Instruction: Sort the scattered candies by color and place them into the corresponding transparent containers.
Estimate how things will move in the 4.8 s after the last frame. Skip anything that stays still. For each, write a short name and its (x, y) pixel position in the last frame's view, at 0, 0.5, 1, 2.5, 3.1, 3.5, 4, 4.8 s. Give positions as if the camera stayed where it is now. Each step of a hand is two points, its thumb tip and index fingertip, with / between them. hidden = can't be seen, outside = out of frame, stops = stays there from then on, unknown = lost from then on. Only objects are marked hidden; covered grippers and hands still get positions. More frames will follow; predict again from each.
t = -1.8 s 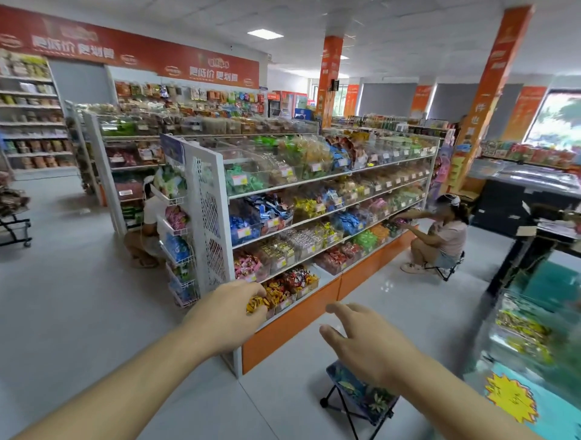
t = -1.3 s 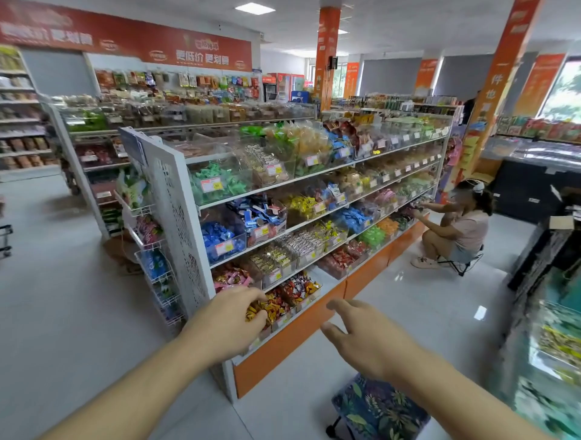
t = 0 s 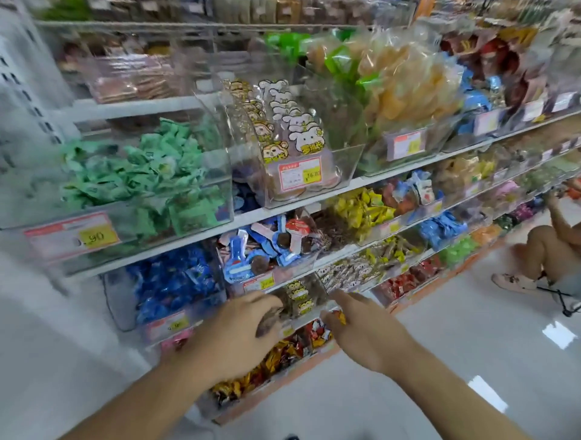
red wrapped candy: hidden hidden hidden hidden hidden hidden (320, 322) (273, 362)
left hand: (284, 322)/(287, 299) (293, 316)/(293, 302) (304, 337)/(298, 328) (327, 394)/(327, 389) (312, 349)/(310, 339) (306, 344)/(303, 334) (309, 348)/(309, 342) (272, 362)/(272, 363)
right hand: (323, 308)/(326, 288) (324, 306)/(322, 294) (322, 338)/(315, 334) (346, 379)/(340, 364) (322, 331)/(319, 319) (319, 325)/(310, 312) (318, 324)/(316, 322) (290, 356)/(286, 349)

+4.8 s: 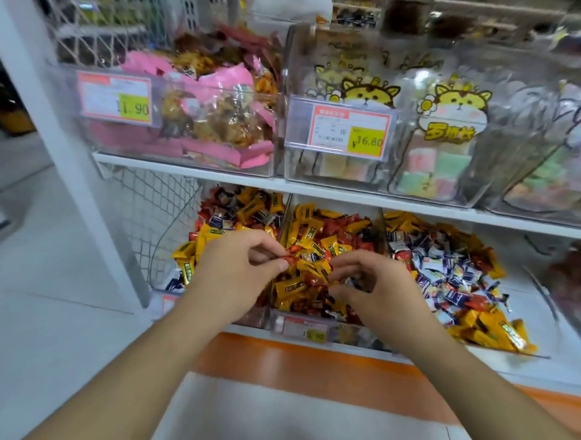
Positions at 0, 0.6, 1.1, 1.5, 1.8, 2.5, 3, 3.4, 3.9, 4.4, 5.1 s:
white and navy wrapped candy: hidden hidden (436, 265) (435, 265) (440, 268) (377, 274) hidden hidden hidden hidden hidden
white and navy wrapped candy: hidden hidden (425, 306) (425, 306) (425, 306) (425, 306) (425, 306) (425, 307) (443, 294) hidden hidden
white and navy wrapped candy: hidden hidden hidden hidden hidden hidden hidden (409, 308) (399, 284) hidden hidden
left hand: (288, 262)/(286, 257) (280, 265)/(294, 256) (365, 284)/(381, 272) (380, 290)/(397, 282) (373, 293)/(390, 287) (332, 269)/(343, 262) (363, 288)/(377, 276) (425, 315)/(415, 288) (407, 286)/(407, 274) (367, 280)/(377, 253) (387, 299)/(399, 279)
right hand: (333, 287)/(332, 262) (339, 284)/(338, 258) (437, 279)/(445, 243) (429, 272)/(434, 246) (441, 272)/(438, 254) (375, 284)/(370, 259) (442, 294)/(427, 271) (432, 314)/(427, 299) (441, 300)/(440, 287) (450, 289)/(443, 256) (429, 290)/(430, 262)

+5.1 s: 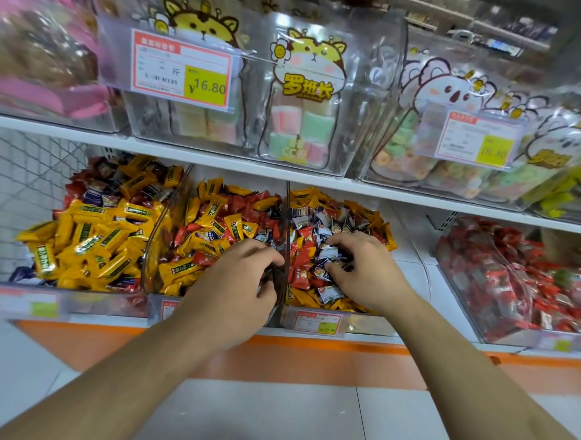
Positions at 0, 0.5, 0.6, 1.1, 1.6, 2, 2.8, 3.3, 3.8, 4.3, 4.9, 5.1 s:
white and navy wrapped candy: (329, 252) (334, 246) (333, 242) (263, 240) hidden hidden hidden hidden hidden hidden hidden hidden
white and navy wrapped candy: hidden hidden hidden hidden (315, 274) (321, 277) (252, 264) hidden hidden hidden hidden hidden
white and navy wrapped candy: (330, 293) (330, 293) (330, 293) (330, 293) (330, 293) (330, 293) (330, 293) (332, 279) (321, 253) hidden hidden hidden
left hand: (273, 275)/(287, 254) (270, 270)/(283, 252) (270, 269)/(284, 252) (226, 247)/(237, 231) (260, 266)/(277, 242) (276, 285)/(296, 258) (251, 263)/(258, 246) (265, 274)/(277, 252) (252, 260)/(261, 244) (252, 264)/(269, 235) (285, 295)/(302, 242) (284, 295)/(302, 244)
right hand: (325, 265)/(328, 237) (332, 253)/(331, 234) (328, 247)/(329, 229) (255, 256)/(259, 231) (342, 262)/(328, 246) (321, 295)/(310, 267) (336, 260)/(325, 240) (327, 293)/(320, 264) (309, 261)/(310, 241) (349, 251)/(339, 229) (343, 286)/(348, 250) (349, 276)/(347, 254)

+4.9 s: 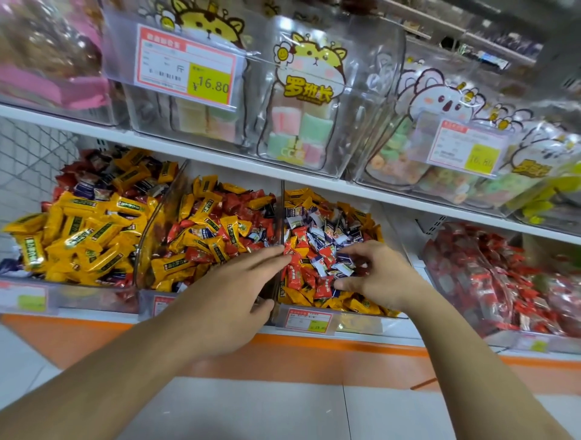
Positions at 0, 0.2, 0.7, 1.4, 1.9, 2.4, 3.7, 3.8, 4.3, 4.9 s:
white and navy wrapped candy: (343, 269) (343, 266) (342, 265) (300, 240) hidden hidden hidden hidden hidden hidden
white and navy wrapped candy: hidden hidden hidden hidden hidden hidden (319, 236) (323, 238) (285, 234) hidden
left hand: (278, 292)/(297, 241) (277, 292)/(297, 243) (276, 294)/(298, 244) (253, 260)/(261, 221) (245, 267)/(265, 227) (281, 292)/(295, 243) (284, 277)/(293, 227) (284, 278)/(294, 230) (238, 244)/(248, 210) (287, 255)/(293, 215)
right hand: (334, 285)/(340, 251) (340, 276)/(339, 255) (335, 274)/(342, 261) (290, 247)/(298, 236) (329, 247)/(318, 226) (319, 273)/(315, 258) (316, 241)/(318, 223) (321, 241)/(320, 226) (281, 239)/(273, 218) (315, 225)/(303, 194)

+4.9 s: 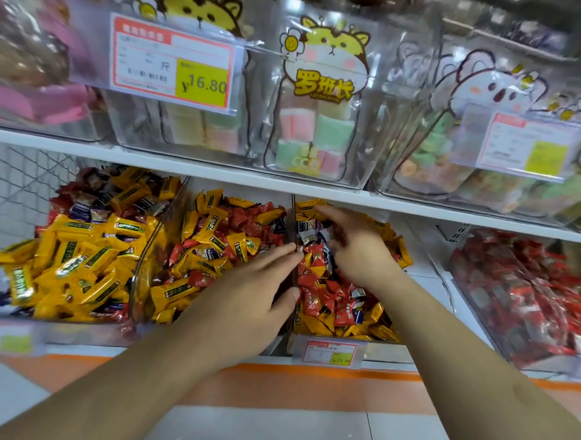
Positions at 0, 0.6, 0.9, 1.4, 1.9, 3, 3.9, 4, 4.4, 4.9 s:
white and navy wrapped candy: hidden (314, 236) (315, 238) (330, 239) (254, 256) hidden hidden hidden hidden hidden
white and navy wrapped candy: hidden hidden hidden hidden hidden hidden (320, 245) (293, 260) hidden hidden
left hand: (303, 280)/(308, 232) (304, 287)/(312, 236) (304, 286)/(311, 236) (296, 270)/(301, 233) (247, 265)/(254, 255) (299, 291)/(314, 248) (286, 272)/(290, 233) (292, 276)/(290, 232) (287, 281)/(290, 233) (305, 283)/(318, 241)
right hand: (331, 240)/(317, 206) (324, 243)/(319, 225) (325, 242)/(318, 226) (338, 240)/(340, 227) (267, 260)/(265, 250) (320, 273)/(313, 246) (339, 239)/(334, 239) (314, 253)/(308, 252) (358, 243)/(345, 227) (329, 248)/(326, 230)

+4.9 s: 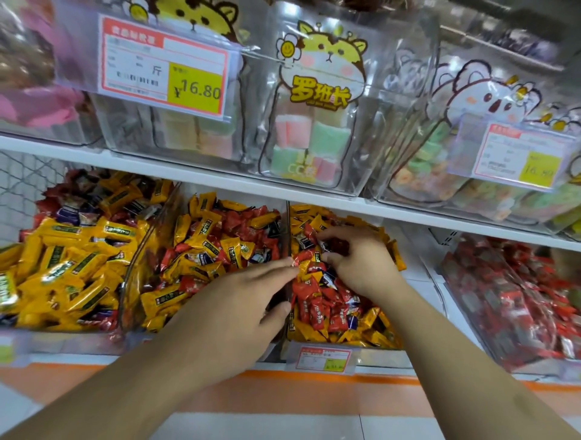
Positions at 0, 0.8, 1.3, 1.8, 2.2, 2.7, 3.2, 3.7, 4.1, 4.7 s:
white and navy wrapped candy: hidden hidden hidden hidden hidden (360, 261) (373, 257) (302, 251) hidden hidden
left hand: (298, 290)/(311, 247) (267, 278)/(284, 238) (286, 298)/(301, 244) (246, 260)/(254, 226) (295, 299)/(307, 246) (300, 308)/(313, 252) (295, 308)/(310, 250) (239, 265)/(250, 234) (233, 269)/(251, 237) (300, 306)/(313, 251)
right hand: (323, 253)/(320, 234) (308, 240)/(306, 230) (301, 245)/(306, 233) (300, 248)/(308, 234) (378, 267)/(366, 246) (356, 265)/(360, 244) (369, 265)/(371, 255) (293, 262)/(299, 247) (299, 269)/(289, 243) (333, 279)/(332, 256)

